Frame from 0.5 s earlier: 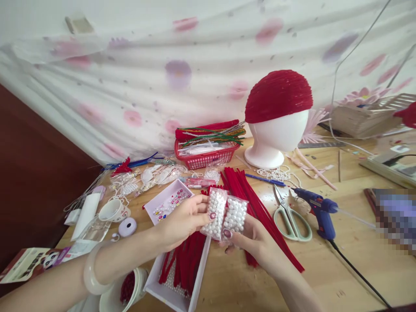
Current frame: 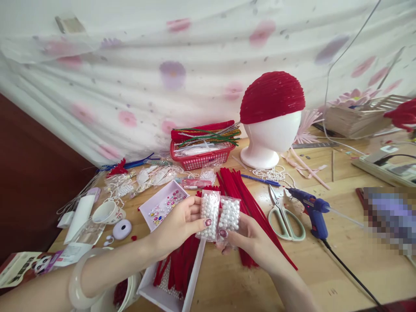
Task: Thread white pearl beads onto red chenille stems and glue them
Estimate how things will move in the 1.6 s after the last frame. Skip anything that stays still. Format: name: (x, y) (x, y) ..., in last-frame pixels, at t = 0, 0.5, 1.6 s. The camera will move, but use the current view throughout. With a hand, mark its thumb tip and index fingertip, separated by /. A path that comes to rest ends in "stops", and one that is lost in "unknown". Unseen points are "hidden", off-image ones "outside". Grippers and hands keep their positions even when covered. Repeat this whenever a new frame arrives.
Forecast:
small packet of large white pearls: (228, 218) (227, 225) (235, 252)
small packet of white pearls: (209, 215) (207, 224) (213, 259)
left hand: (216, 225)/(210, 207) (215, 234)/(210, 214) (227, 259)/(225, 235)
right hand: (219, 235)/(216, 226) (218, 241)/(214, 232) (228, 236)/(216, 242)

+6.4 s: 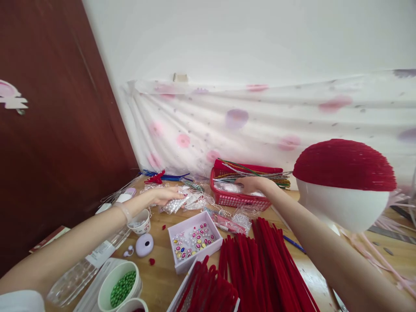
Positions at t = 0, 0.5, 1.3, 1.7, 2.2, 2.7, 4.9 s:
large clear plastic bag of pearl packets: (231, 186) (250, 186) (259, 148) (272, 154) (308, 251) hidden hidden
left hand: (188, 198)/(190, 199) (187, 203)/(189, 200) (187, 219)/(187, 215) (230, 186)/(226, 187) (258, 228)/(245, 208) (279, 264)/(248, 242) (246, 179)/(249, 180)
right hand: (237, 191)/(234, 187) (241, 182)/(239, 181) (257, 150)/(252, 150) (271, 146)/(255, 147) (301, 201)/(287, 194) outside/(366, 284) unknown

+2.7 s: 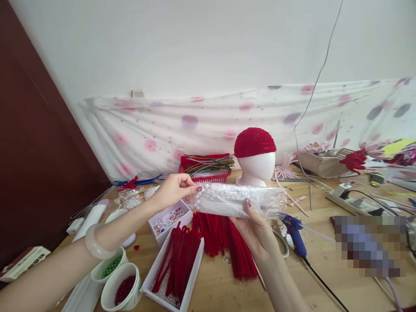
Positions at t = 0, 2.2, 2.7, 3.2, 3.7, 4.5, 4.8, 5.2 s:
large clear plastic bag of pearl packets: (235, 200) hidden (236, 213) (265, 247) (257, 247) (249, 269) (252, 270) (266, 281)
left hand: (205, 191)/(194, 190) (204, 164)/(207, 165) (214, 189)/(213, 197) (222, 234)/(225, 213) (236, 247)/(229, 251) (241, 231)/(242, 213) (247, 219)/(251, 220) (260, 224)/(259, 228)

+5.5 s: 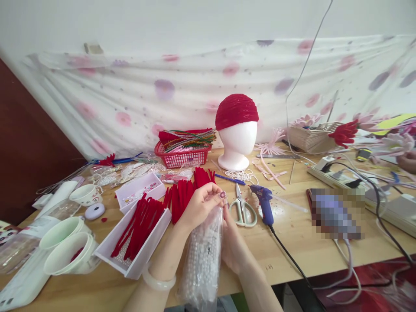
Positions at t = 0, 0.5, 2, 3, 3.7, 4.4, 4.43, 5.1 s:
large clear plastic bag of pearl packets: (203, 258) (202, 255) (220, 220) (194, 237) (194, 220) (187, 214) (187, 213) (172, 186)
left hand: (225, 192)/(220, 197) (228, 194)/(222, 197) (206, 232)/(204, 240) (193, 200)/(190, 210) (154, 179)/(151, 179) (179, 166)/(178, 172) (180, 163)/(179, 169) (173, 132)/(174, 139)
right hand: (222, 204)/(201, 205) (220, 202)/(200, 203) (234, 201)/(212, 196) (206, 200)/(194, 201) (210, 217)/(209, 188) (224, 190)/(201, 191) (224, 190)/(201, 191) (199, 201)/(200, 189)

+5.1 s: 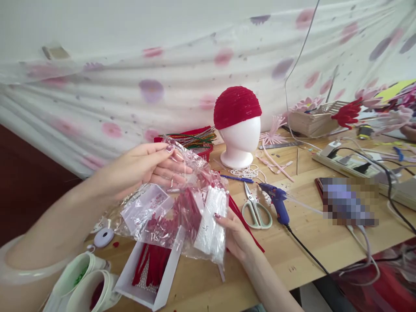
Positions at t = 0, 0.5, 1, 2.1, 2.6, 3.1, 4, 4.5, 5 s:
large clear plastic bag of pearl packets: (185, 212) (193, 200) (195, 198) (191, 201) (197, 202) (202, 202) (261, 230) (270, 233) (222, 222)
bunch of packets of tiny white pearls: (211, 221) (213, 215) (215, 213) (209, 216) (208, 205) (198, 168) (146, 104) hidden hidden
left hand: (176, 155)/(179, 162) (180, 189)/(189, 174) unknown
right hand: (215, 218)/(212, 201) (219, 213)/(219, 197) (224, 215)/(220, 193) (231, 200)/(221, 192) (235, 199)/(223, 193) (234, 197)/(224, 195) (245, 221)/(235, 224) (262, 228)/(249, 230) (247, 212)/(236, 215)

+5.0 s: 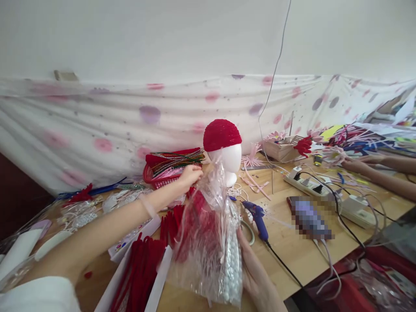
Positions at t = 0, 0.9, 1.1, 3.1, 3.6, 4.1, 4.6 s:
large clear plastic bag of pearl packets: (209, 238) (194, 236) (194, 224) (183, 229) (185, 227) (202, 239) (206, 230)
packet of medium white pearls: hidden hidden hidden (224, 213) (227, 201) (196, 124) (214, 179)
left hand: (204, 161)/(206, 162) (172, 200)/(157, 208) (173, 201)/(165, 200) (223, 222)/(218, 219) (220, 210)/(225, 215) (185, 114)/(195, 117) (211, 174)/(210, 176)
right hand: (232, 226)/(222, 230) (231, 220)/(215, 228) (230, 220)/(212, 227) (228, 221)/(218, 216) (223, 221)/(216, 217) (227, 225)/(220, 227) (227, 227)/(224, 227)

